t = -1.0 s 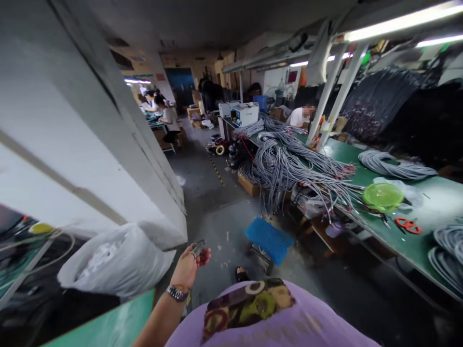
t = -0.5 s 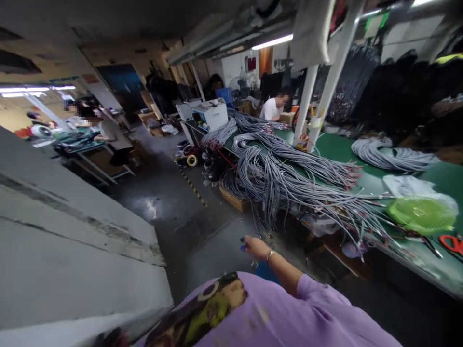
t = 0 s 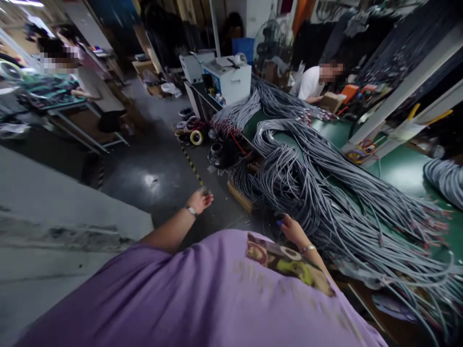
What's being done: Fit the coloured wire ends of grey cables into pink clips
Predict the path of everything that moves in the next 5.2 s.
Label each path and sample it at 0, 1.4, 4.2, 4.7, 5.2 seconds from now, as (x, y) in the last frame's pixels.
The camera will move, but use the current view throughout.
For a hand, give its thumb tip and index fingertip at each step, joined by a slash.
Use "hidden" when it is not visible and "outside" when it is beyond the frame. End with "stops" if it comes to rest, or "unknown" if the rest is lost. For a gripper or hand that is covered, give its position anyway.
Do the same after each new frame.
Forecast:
large looped bundle of grey cables: (311, 183) (291, 159) (325, 153) (308, 156) (314, 152)
left hand: (204, 189)/(208, 192) (260, 135)/(256, 137) (308, 140)/(314, 142) (260, 136)/(253, 137) (269, 127)/(265, 131)
right hand: (280, 222)/(280, 221) (297, 173)/(298, 174) (346, 165)/(350, 166) (340, 167)/(343, 172) (313, 174)/(313, 175)

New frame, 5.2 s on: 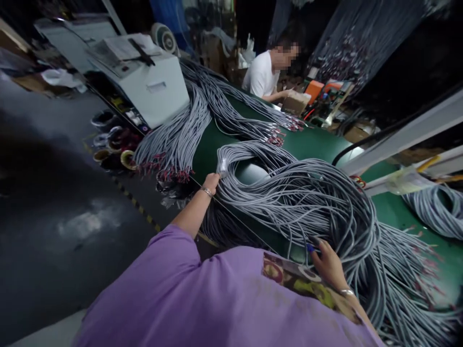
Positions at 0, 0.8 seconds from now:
left hand: (232, 171)/(227, 173) (235, 204)/(236, 200)
right hand: (311, 247)/(308, 242) (248, 178)/(236, 184)

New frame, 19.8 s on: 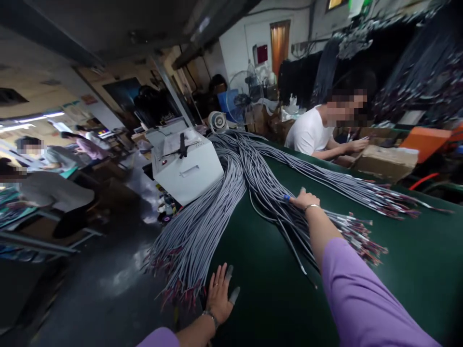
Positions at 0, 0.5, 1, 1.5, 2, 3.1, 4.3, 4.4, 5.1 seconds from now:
left hand: (231, 288)/(233, 266) (229, 287)/(231, 268) (230, 287)/(231, 268) (234, 285)/(232, 265) (241, 264)/(234, 248) stops
right hand: (289, 195)/(303, 191) (287, 198)/(296, 203) (283, 202)/(295, 206) (287, 200)/(296, 206) (285, 205)/(292, 197) (290, 200)/(296, 199) (280, 215)/(283, 202) (280, 211)/(283, 199) (271, 212)/(270, 197)

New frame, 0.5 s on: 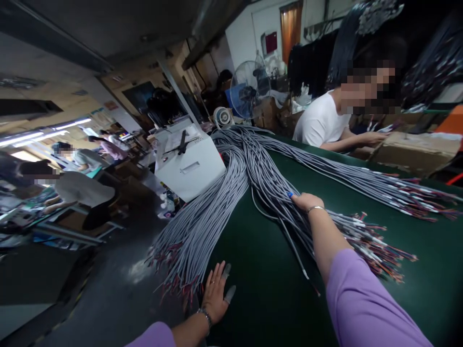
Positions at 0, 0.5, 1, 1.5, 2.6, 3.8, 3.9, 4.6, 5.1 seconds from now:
left hand: (226, 286)/(229, 266) (227, 285)/(229, 266) (231, 283)/(230, 263) (239, 262)/(233, 246) stops
right hand: (289, 194)/(300, 200) (285, 199)/(298, 204) (289, 197)/(300, 203) (287, 203)/(295, 194) (291, 197)/(298, 195) (282, 212)/(285, 199) (281, 209)/(285, 196) (272, 210)/(272, 194) (285, 190)/(285, 180)

